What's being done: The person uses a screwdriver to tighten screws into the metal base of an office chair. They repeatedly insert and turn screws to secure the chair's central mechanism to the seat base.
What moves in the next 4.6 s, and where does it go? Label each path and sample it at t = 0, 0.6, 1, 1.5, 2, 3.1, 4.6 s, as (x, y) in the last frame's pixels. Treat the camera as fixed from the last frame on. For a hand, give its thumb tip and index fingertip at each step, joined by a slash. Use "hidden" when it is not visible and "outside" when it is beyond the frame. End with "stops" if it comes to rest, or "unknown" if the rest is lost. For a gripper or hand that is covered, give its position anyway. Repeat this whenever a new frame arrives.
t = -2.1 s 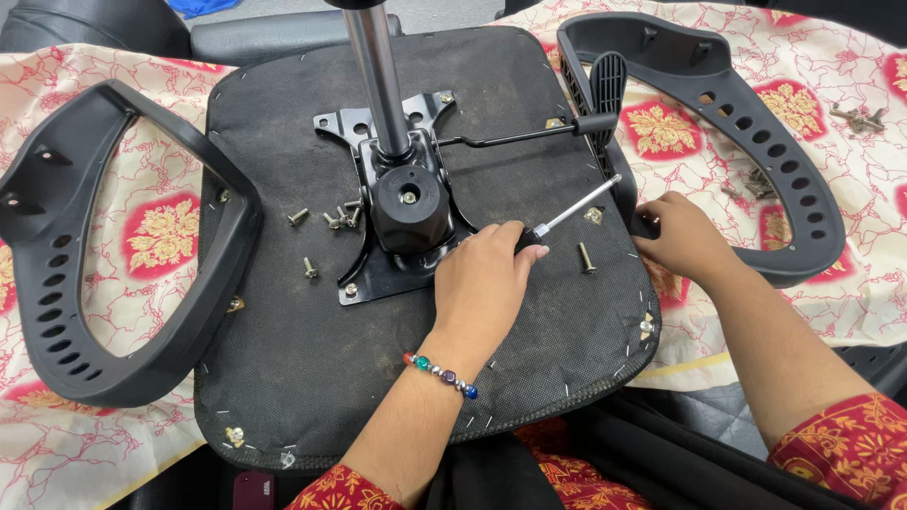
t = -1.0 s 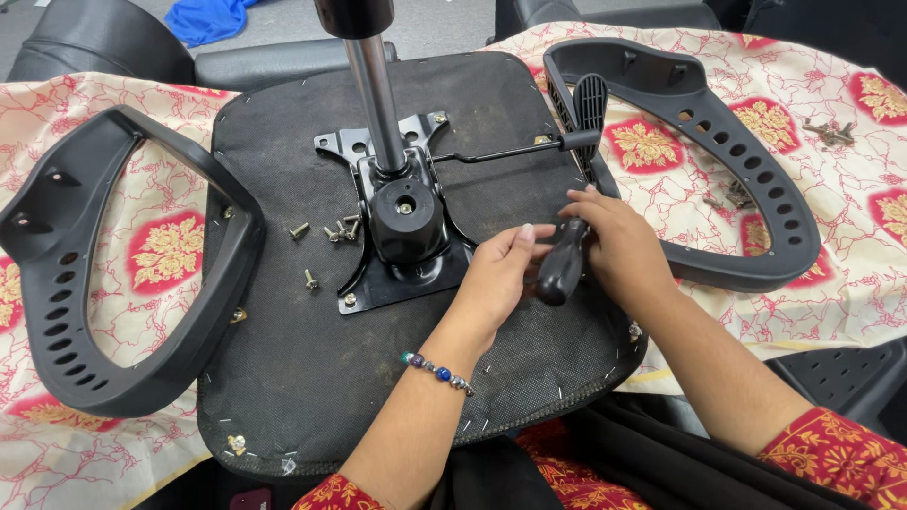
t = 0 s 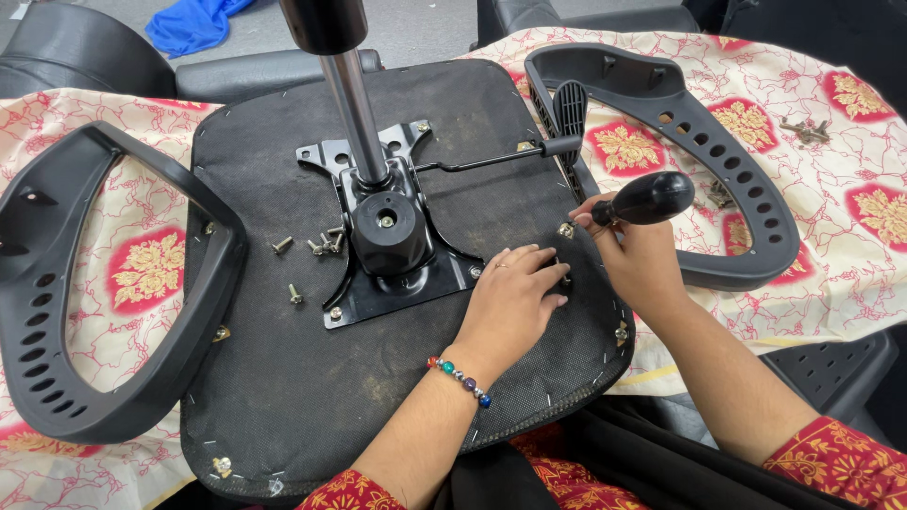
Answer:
black-handled screwdriver: (626, 207) (591, 205) (580, 189) (586, 145) (600, 63) (572, 39) (575, 48)
long silver bolt: (564, 275) hidden hidden hidden (504, 225) stops
left hand: (564, 298)/(565, 269) (537, 270)/(545, 267) (513, 246)/(523, 242) (548, 211)/(537, 194) (537, 125)/(532, 103) (519, 128)/(506, 108) (505, 141)/(494, 116)
right hand: (584, 216)/(581, 215) (575, 223)/(570, 216) (571, 215)/(569, 208) (567, 187)/(564, 185) (569, 116)/(565, 113) (534, 89)/(553, 58) (552, 90)/(556, 67)

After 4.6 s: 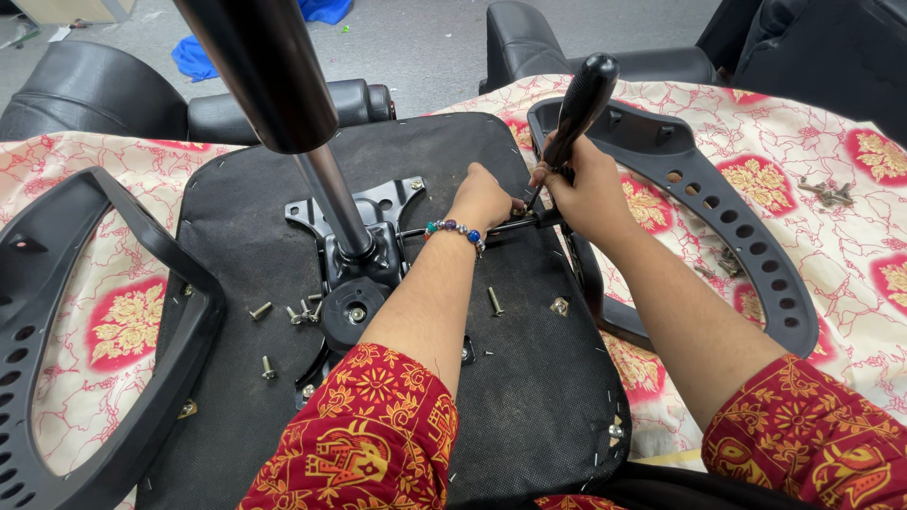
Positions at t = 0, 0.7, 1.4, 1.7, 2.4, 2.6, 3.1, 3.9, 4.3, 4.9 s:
black-handled screwdriver: (568, 132) (568, 125) (570, 123) (553, 124) (545, 127) (549, 121) (559, 117) (563, 119) (573, 121) (565, 128)
left hand: (499, 210)/(489, 183) (501, 196)/(477, 181) (503, 201)/(482, 183) (515, 201)/(496, 187) (515, 203)/(521, 194) (512, 205)/(522, 193) (522, 211)/(524, 194) (515, 207)/(522, 200) (502, 200)/(502, 193) (505, 204)/(520, 200)
right hand: (545, 172)/(548, 149) (540, 161)/(543, 138) (543, 156)/(558, 122) (532, 160)/(547, 122) (517, 154)/(540, 122) (529, 155)/(538, 126) (535, 145)/(548, 130) (542, 145)/(539, 139) (555, 146)/(555, 127) (553, 148)/(549, 134)

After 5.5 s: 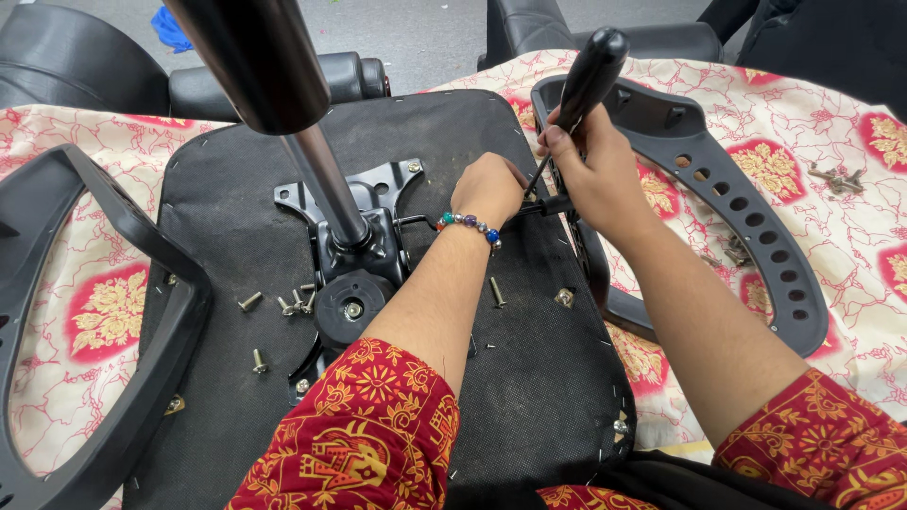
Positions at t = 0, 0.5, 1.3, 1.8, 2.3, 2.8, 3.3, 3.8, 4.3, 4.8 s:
left hand: (512, 187)/(527, 185) (517, 186)/(523, 183) (519, 187)/(527, 188) (519, 186)/(523, 184) (517, 183)/(519, 182) (515, 185)/(519, 183) (536, 196)/(524, 188) stops
right hand: (551, 131)/(554, 119) (551, 144)/(545, 130) (558, 136)/(567, 101) (556, 141)/(556, 128) (553, 148)/(570, 103) (549, 137)/(545, 127) (551, 132)/(548, 137) (552, 132)/(560, 111) (545, 131)/(545, 135) (541, 148)/(551, 134)

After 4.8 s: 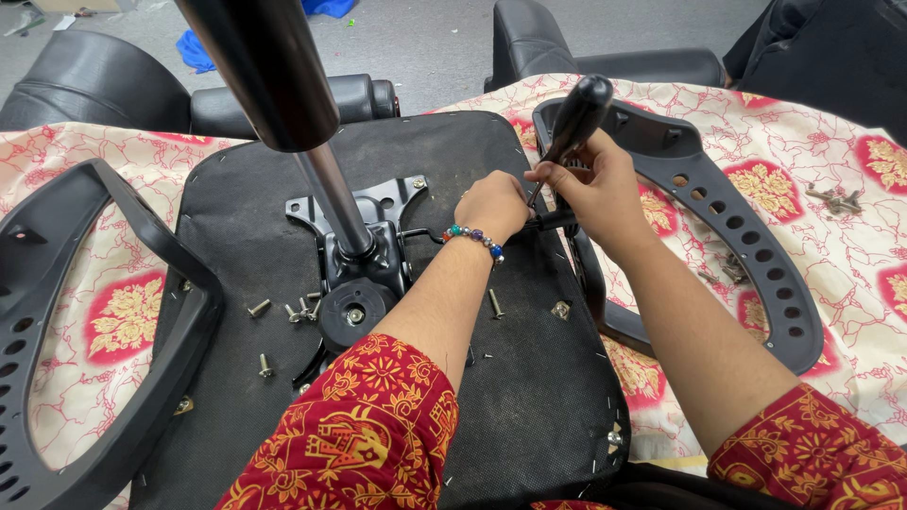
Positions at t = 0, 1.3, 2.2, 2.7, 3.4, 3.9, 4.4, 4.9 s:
black-handled screwdriver: (565, 139) (541, 137) (544, 126) (547, 123) (540, 128) (544, 125) (546, 133) (543, 133)
left hand: (531, 213)/(524, 207) (529, 192)/(520, 206) (526, 207)/(522, 201) (523, 192)/(518, 199) stops
right hand: (540, 167)/(549, 153) (526, 151)/(524, 141) (543, 141)/(525, 144) (533, 150)/(548, 138) (527, 149)/(524, 142) (539, 145)/(532, 137) (534, 145)/(523, 147) (540, 149)/(521, 149)

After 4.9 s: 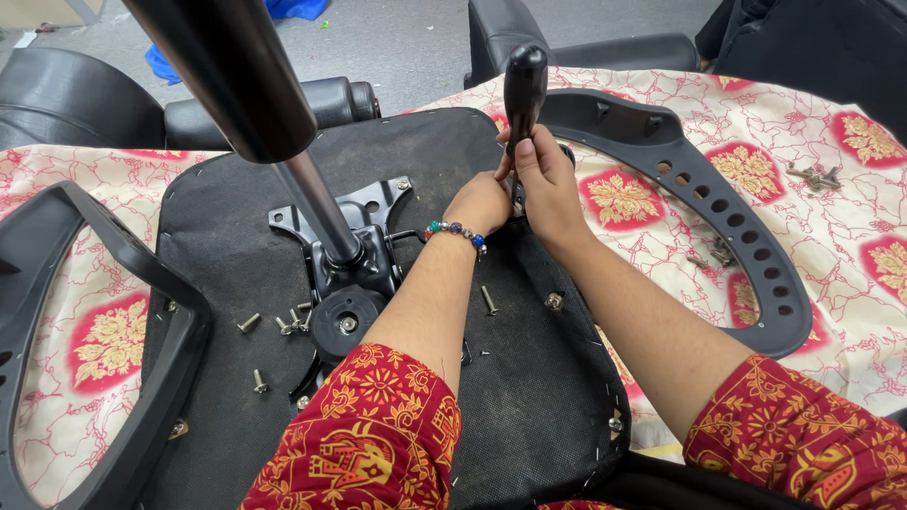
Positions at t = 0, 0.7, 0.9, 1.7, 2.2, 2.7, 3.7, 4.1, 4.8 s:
left hand: (508, 183)/(505, 195) (506, 186)/(501, 193) (510, 191)/(503, 194) (509, 186)/(504, 191) (509, 197)/(508, 195) (510, 211)/(508, 202) (512, 206)/(511, 184) stops
right hand: (520, 139)/(501, 141) (532, 133)/(503, 139) (518, 142)/(507, 134) (523, 138)/(517, 140) (529, 138)/(528, 133) (533, 138)/(505, 139) (525, 137)/(523, 130) stops

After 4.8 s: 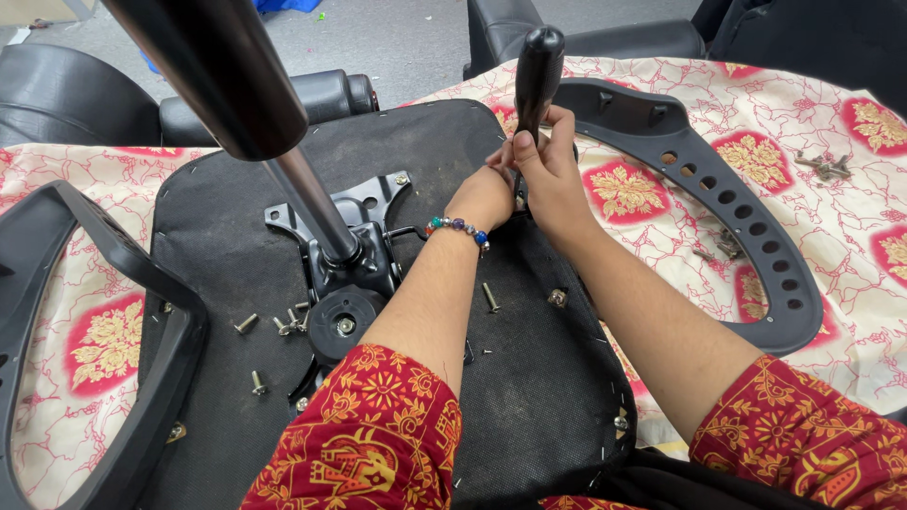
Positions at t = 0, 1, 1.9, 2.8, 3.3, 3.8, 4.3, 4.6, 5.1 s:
black-handled screwdriver: (530, 109) (514, 107) (503, 120) (496, 133) (516, 127) (544, 109) (589, 264) (585, 258) (566, 255)
left hand: (514, 197)/(504, 175) (528, 168)/(513, 179) (528, 183)/(528, 179) (528, 178)/(523, 176) (516, 181)/(511, 176) (512, 182)/(517, 168) (519, 184)/(503, 183) (506, 182)/(507, 176) (506, 185)/(506, 179)
right hand: (522, 134)/(522, 121) (503, 137)/(502, 124) (488, 148)/(496, 129) (489, 167)/(499, 145) (534, 128)/(514, 127) (516, 138)/(518, 126) (557, 237)/(553, 220) (556, 227)/(539, 217) (534, 233)/(529, 218)

